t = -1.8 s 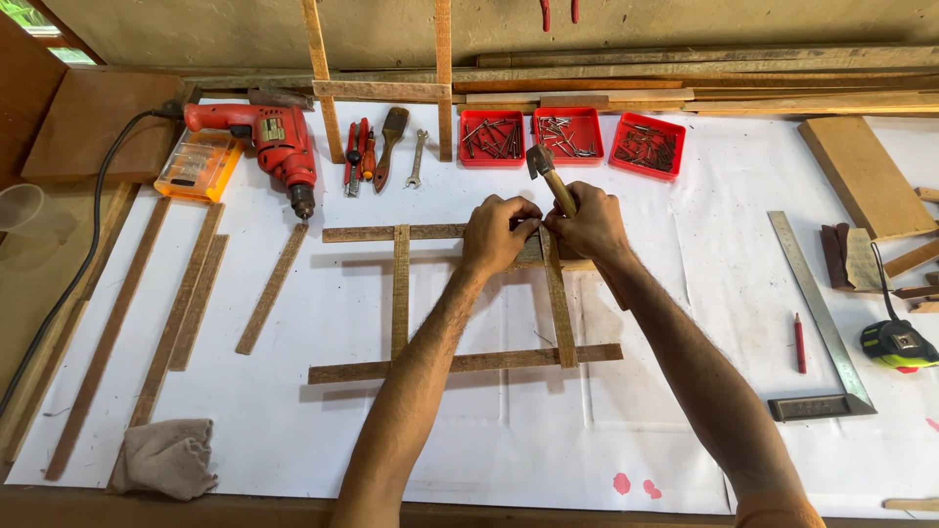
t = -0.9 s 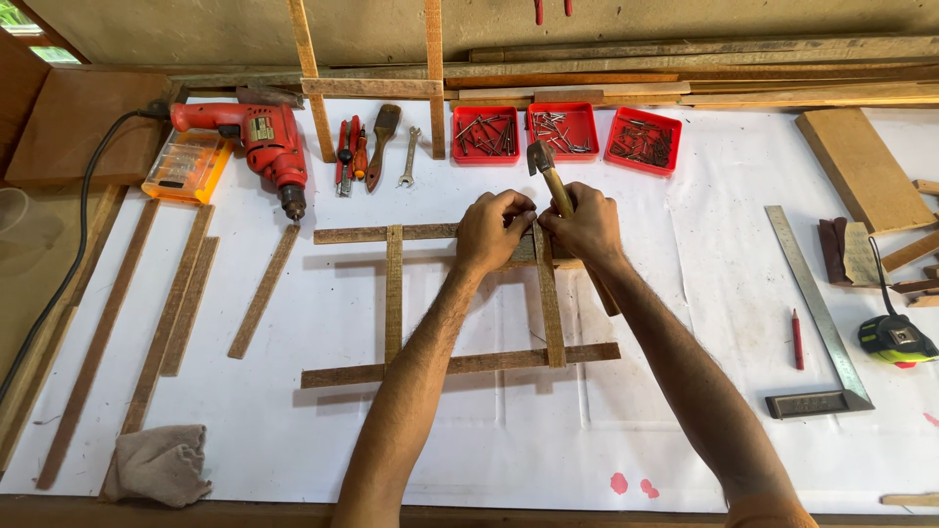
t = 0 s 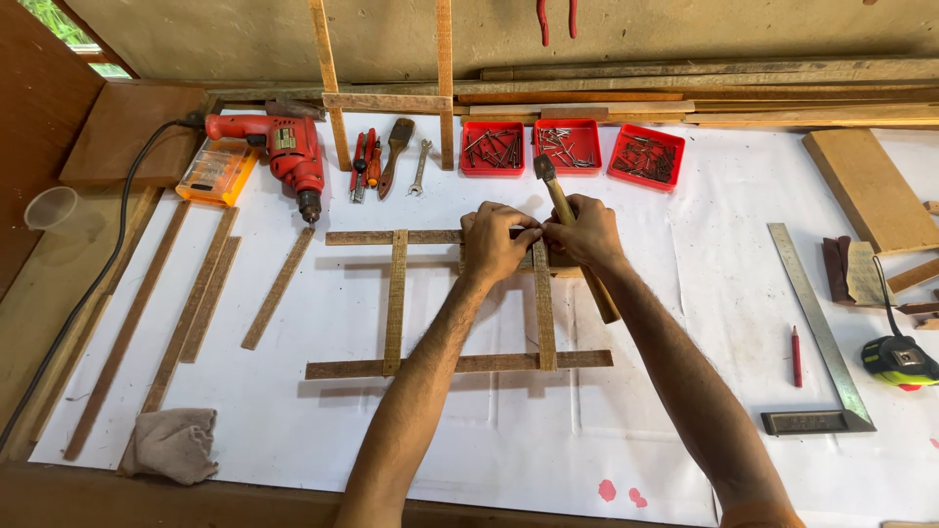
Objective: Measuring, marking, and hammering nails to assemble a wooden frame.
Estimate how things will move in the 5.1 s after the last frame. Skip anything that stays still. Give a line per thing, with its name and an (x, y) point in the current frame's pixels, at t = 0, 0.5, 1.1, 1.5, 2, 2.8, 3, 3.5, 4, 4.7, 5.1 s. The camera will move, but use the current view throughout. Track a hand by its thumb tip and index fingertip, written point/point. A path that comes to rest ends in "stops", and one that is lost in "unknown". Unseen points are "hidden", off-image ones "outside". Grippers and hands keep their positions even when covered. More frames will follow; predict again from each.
claw hammer with wooden handle: (569, 223) (594, 229) (595, 255) (594, 262) (593, 251) (595, 263) (592, 266) (594, 255) (589, 273) (596, 269) (622, 250)
left hand: (543, 234)/(534, 230) (540, 238)/(533, 231) (539, 234)/(533, 233) (538, 233)/(534, 236) (536, 232)/(533, 236) (537, 234)/(534, 238) (534, 233)/(532, 238) (537, 234)/(533, 238) (538, 234)/(533, 237) (537, 236)/(533, 240) (524, 242)/(530, 226)
right hand: (545, 225)/(557, 218) (565, 211)/(578, 203) (571, 232)/(575, 240) (563, 237)/(568, 244) (569, 229)/(574, 231) (565, 239)/(576, 256) (563, 241)/(571, 257) (571, 230)/(578, 245) (564, 246)/(570, 257) (567, 246)/(574, 255) (592, 239)/(612, 227)

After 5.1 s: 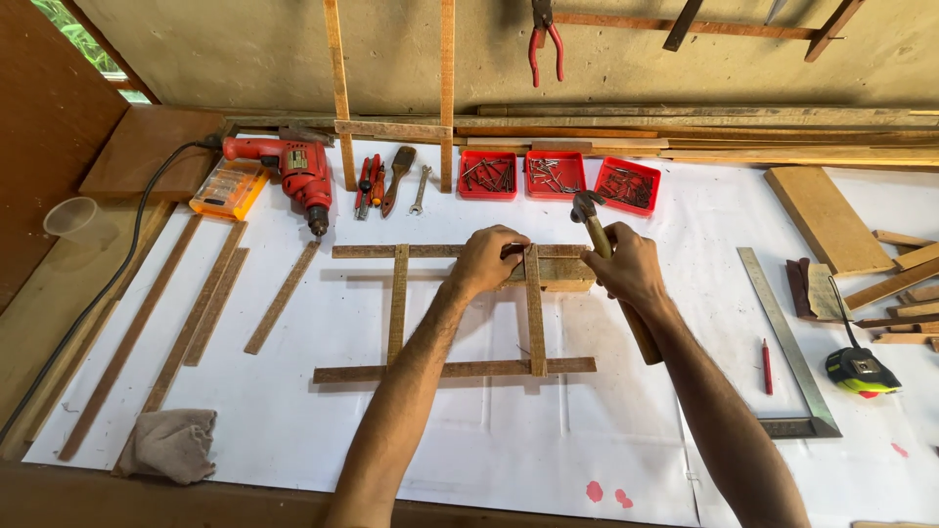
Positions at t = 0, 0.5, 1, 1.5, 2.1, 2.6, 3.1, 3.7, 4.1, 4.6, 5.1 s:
claw hammer with wooden handle: (610, 264) (633, 238) (657, 229) (663, 231) (666, 245) (666, 248) (651, 250) (657, 247) (645, 252) stops
ladder-shaped wooden frame: (465, 309) (485, 304) (500, 300) stops
left hand: (520, 256)/(526, 242) (539, 252)/(546, 239) (569, 263)/(561, 236) (578, 265)/(563, 242) (578, 269)/(566, 247) (577, 269)/(565, 247) (579, 270)/(567, 251) (576, 271)/(566, 249) stops
right hand: (583, 253)/(601, 243) (598, 239)/(611, 237) (613, 238)/(627, 237) (617, 237)/(631, 233) (599, 247)/(600, 248) (606, 243)/(605, 239) (603, 244)/(602, 242) (605, 243)/(607, 233) (600, 249)/(605, 235) (596, 257)/(595, 256) (595, 261)/(597, 254)

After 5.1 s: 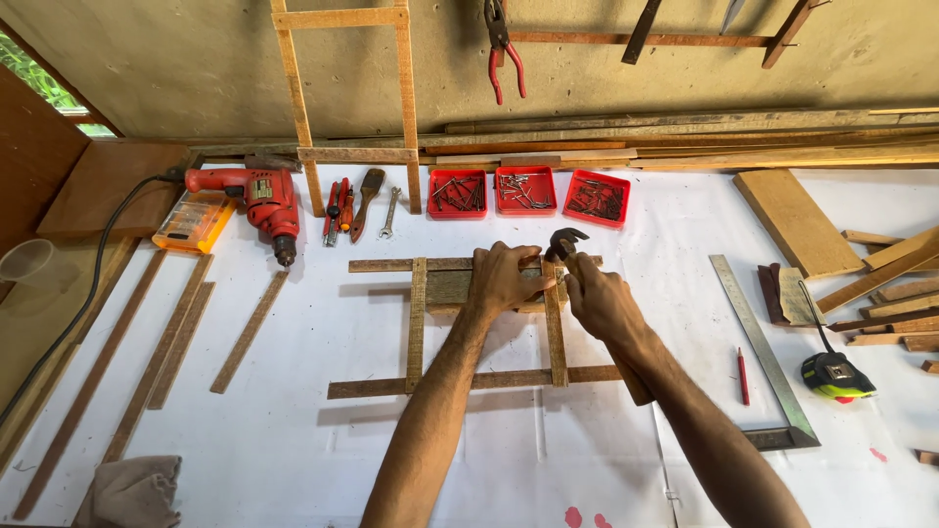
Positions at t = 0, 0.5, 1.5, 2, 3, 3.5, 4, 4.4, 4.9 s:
claw hammer with wooden handle: (591, 298) (593, 289) (598, 298) (645, 331) (617, 371) stops
ladder-shaped wooden frame: (483, 321) (482, 322) (481, 324) (483, 317) (484, 316) (454, 301) (435, 332) (468, 342) (518, 333)
left hand: (554, 286)/(537, 259) (553, 285)/(535, 253) (552, 284)/(533, 247) (544, 283)/(529, 242) (500, 391)/(486, 354) (493, 378)/(469, 373) (498, 284)/(493, 264) (485, 268)/(469, 262) (484, 252)/(472, 245)
right hand: (570, 277)/(573, 269) (571, 270)/(572, 262) (569, 271)/(570, 262) (623, 299)/(635, 290) (548, 369)/(566, 349) (549, 327)/(556, 316) (519, 287)/(516, 275) (513, 321)/(542, 293) (563, 285)/(561, 263)

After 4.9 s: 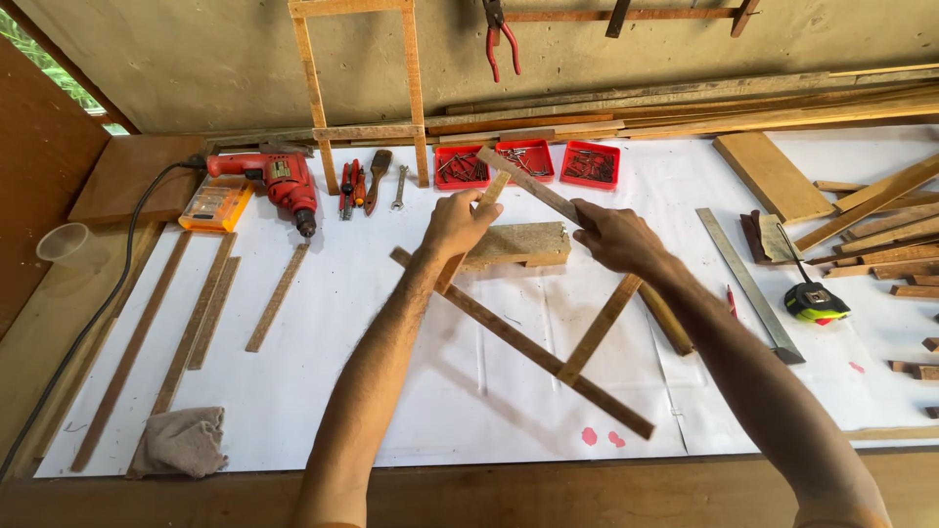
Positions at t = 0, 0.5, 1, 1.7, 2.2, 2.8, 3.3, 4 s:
ladder-shaped wooden frame: (534, 282) (569, 305) (575, 300) (580, 299) (582, 300) (583, 303) (579, 299) (572, 311)
left hand: (500, 207)/(487, 203) (514, 248)/(490, 240) (515, 254)/(506, 231) (523, 257)/(511, 232) (526, 261)/(514, 236) (529, 263)/(518, 236) (523, 256)/(520, 234) (517, 263)/(517, 240)
right hand: (575, 234)/(571, 215) (584, 259)/(570, 236) (579, 258)/(570, 236) (562, 256)/(558, 237) (556, 250)/(549, 236) (556, 252)/(550, 240) (641, 250)/(645, 243) (601, 253)/(618, 238)

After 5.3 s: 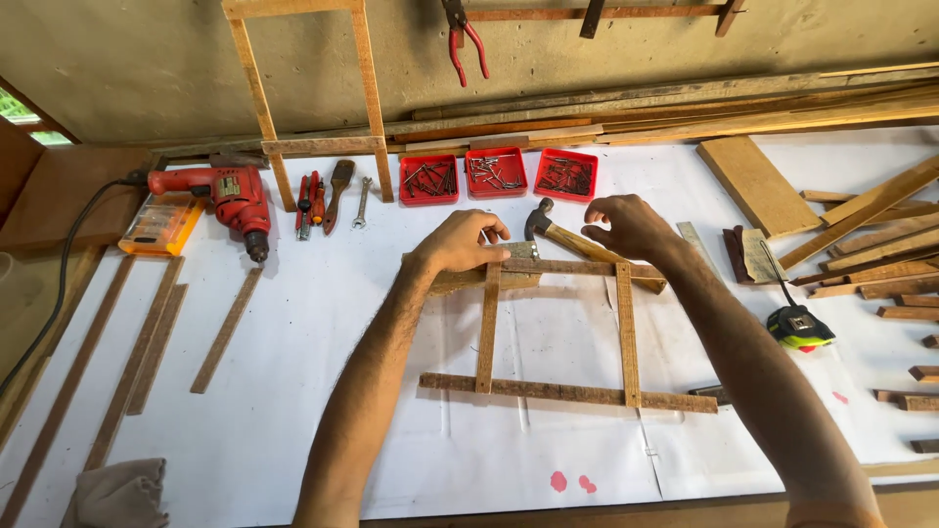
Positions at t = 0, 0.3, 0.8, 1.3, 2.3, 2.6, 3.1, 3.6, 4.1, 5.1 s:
claw hammer with wooden handle: (585, 246) (585, 246) (585, 246) (585, 246) (585, 246) (585, 246) (585, 246) (585, 246) (583, 254) (556, 269)
left hand: (506, 255)/(504, 237) (532, 235)/(529, 225) (545, 195)/(544, 194) (545, 201)/(544, 194) (548, 199)/(550, 197) (540, 204)/(541, 199) (544, 201)/(546, 199) (573, 193)/(570, 190) (544, 195)/(542, 189) (489, 266)/(483, 259)
right hand: (582, 230)/(588, 223) (607, 215)/(609, 214) (585, 196)/(581, 196) (569, 192)/(565, 190) (564, 193)/(564, 189) (561, 205)/(563, 201) (569, 199)/(565, 192) (578, 183)/(581, 178) (545, 252)/(559, 232) (527, 269)/(529, 257)

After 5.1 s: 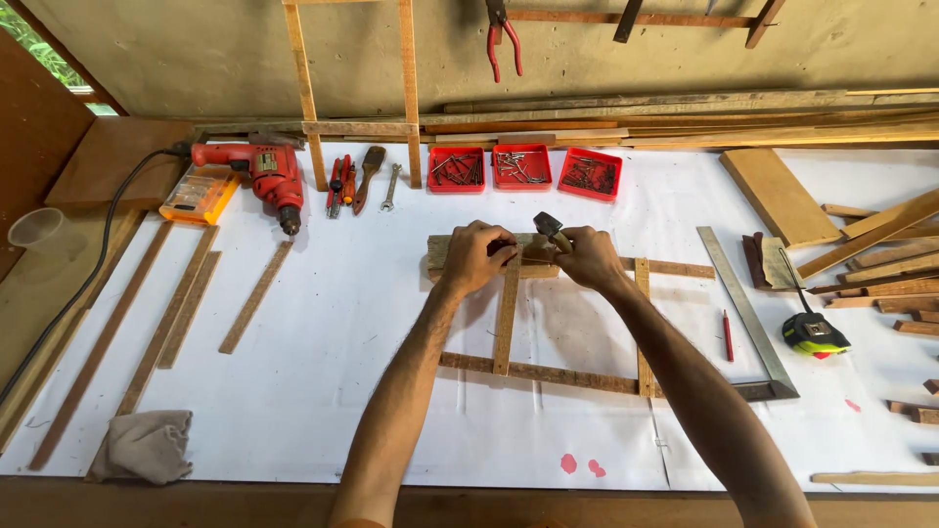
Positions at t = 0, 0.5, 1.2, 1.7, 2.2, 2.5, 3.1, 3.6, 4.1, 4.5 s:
claw hammer with wooden handle: (580, 258) (573, 259) (571, 256) (574, 263) (578, 268) (580, 273) (582, 271) (586, 272) (590, 272) (580, 277)

